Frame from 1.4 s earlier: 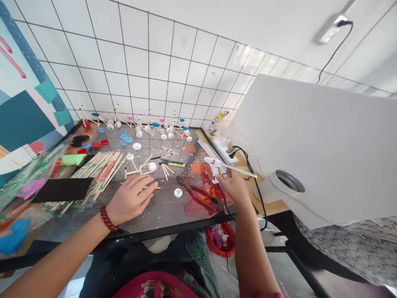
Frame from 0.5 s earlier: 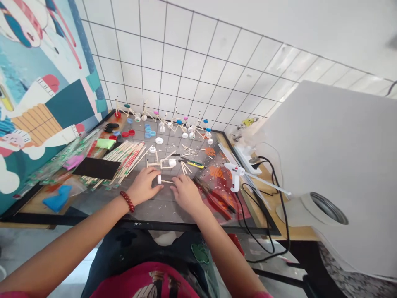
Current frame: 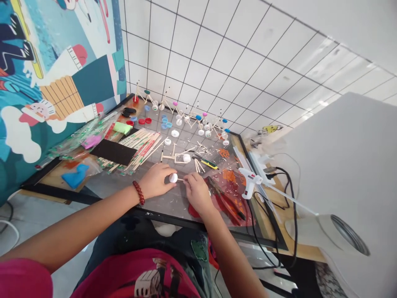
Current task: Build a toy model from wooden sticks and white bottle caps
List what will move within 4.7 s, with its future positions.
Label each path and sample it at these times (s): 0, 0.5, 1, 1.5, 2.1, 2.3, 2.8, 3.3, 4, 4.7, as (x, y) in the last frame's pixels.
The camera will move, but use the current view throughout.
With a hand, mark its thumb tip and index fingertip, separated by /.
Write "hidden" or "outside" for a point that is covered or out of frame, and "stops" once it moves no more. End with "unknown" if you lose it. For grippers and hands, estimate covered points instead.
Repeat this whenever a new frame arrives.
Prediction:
right hand: (186, 181)/(181, 181) (186, 181)/(180, 181) (185, 182)/(181, 181) (185, 182)/(181, 182) (184, 182)/(181, 181) (183, 182)/(180, 180) (191, 181)/(189, 179) (219, 182)/(216, 181) (209, 189)/(206, 189) (181, 183)/(177, 182)

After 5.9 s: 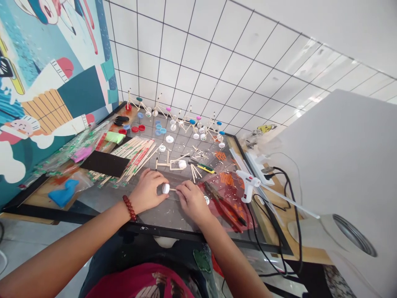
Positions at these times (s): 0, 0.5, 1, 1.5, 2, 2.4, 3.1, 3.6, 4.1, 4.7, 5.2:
left hand: (166, 193)/(169, 187) (166, 193)/(169, 182) (171, 196)/(172, 186) (173, 199)/(174, 188) (174, 201)/(176, 188) (174, 201)/(175, 189) (170, 197)/(172, 186) (172, 197)/(174, 183) (173, 199)/(174, 184) (175, 198)/(176, 187) (175, 202)/(174, 190)

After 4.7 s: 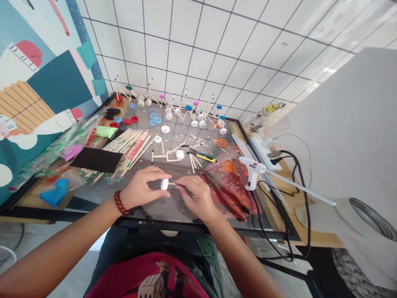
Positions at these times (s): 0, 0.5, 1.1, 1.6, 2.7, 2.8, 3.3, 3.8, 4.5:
left hand: (171, 191)/(172, 179) (172, 195)/(171, 182) (169, 194)/(169, 182) (165, 195)/(169, 179) (165, 192)/(164, 183) (166, 192)/(164, 184) (164, 191)/(164, 180) (163, 189)/(164, 176) (161, 186)/(162, 176)
right hand: (178, 185)/(173, 185) (174, 186)/(172, 188) (173, 188)/(170, 187) (170, 189)/(169, 185) (173, 187)/(171, 189) (173, 187)/(171, 189) (172, 187)/(169, 186) (169, 189)/(168, 183) (182, 189)/(181, 184)

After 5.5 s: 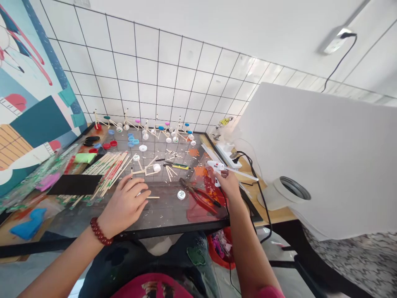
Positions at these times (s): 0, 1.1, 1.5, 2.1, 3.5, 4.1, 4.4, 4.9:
white hot glue gun: (218, 167) (187, 190) (181, 194) stops
wooden stick with white bottle cap attached: (151, 197) (154, 190) stops
left hand: (145, 198)/(152, 198) (155, 190)/(152, 197) stops
right hand: (213, 172)/(218, 169) (189, 198)/(186, 191) (185, 203)/(181, 196) (185, 201)/(182, 194) stops

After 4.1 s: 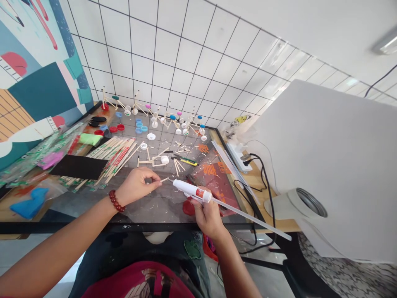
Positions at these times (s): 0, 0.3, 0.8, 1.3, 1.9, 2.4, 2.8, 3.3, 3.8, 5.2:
white hot glue gun: (194, 191) (194, 191) (194, 190) (193, 190) (196, 191) (200, 183) (235, 159) (220, 153) (222, 154) (222, 156)
white bottle cap with printed code: (187, 195) (187, 195) (187, 195) (187, 195) (187, 195) (187, 195) (187, 195) (187, 195) (187, 195) (183, 164)
left hand: (162, 182)/(160, 185) (162, 182)/(160, 184) (162, 182)/(161, 185) (162, 182)/(161, 185) (161, 178)/(160, 183) (162, 177)/(160, 183) (164, 175)/(160, 178) (167, 181)/(162, 188) (168, 182)/(163, 183) (176, 178)/(172, 181)
right hand: (194, 199)/(191, 191) (194, 199)/(192, 191) (194, 198)/(191, 190) (194, 198)/(191, 190) (195, 199)/(192, 192) (198, 192)/(196, 184) (226, 165)/(225, 160) (216, 156)/(217, 151) (216, 159)/(219, 154) (184, 166)/(181, 160)

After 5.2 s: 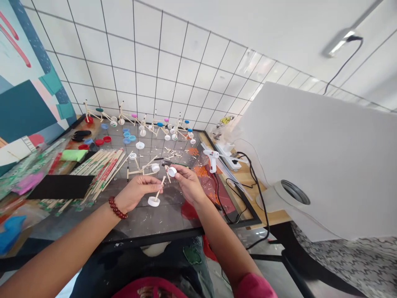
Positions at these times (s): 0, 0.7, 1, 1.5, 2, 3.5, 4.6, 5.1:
wooden stick with white bottle cap attached: (156, 196) (156, 201) (156, 201) (156, 201) (156, 201) (152, 203) (153, 205) (153, 207)
white bottle cap with printed code: (172, 171) (166, 179) (166, 180) (166, 182) (164, 183) (165, 188) stops
left hand: (166, 186)/(162, 190) (167, 188)/(164, 193) (166, 189)/(164, 193) (167, 188)/(163, 193) (167, 189)/(162, 193) (165, 193)/(160, 197) (165, 195)/(162, 198) (165, 197)/(163, 199)
right hand: (173, 174)/(170, 167) (170, 180)/(167, 172) (170, 181)/(167, 171) (168, 183)/(166, 172) (167, 185)/(166, 172) (166, 193)/(164, 178) (166, 196)/(164, 178) (166, 197)/(164, 178)

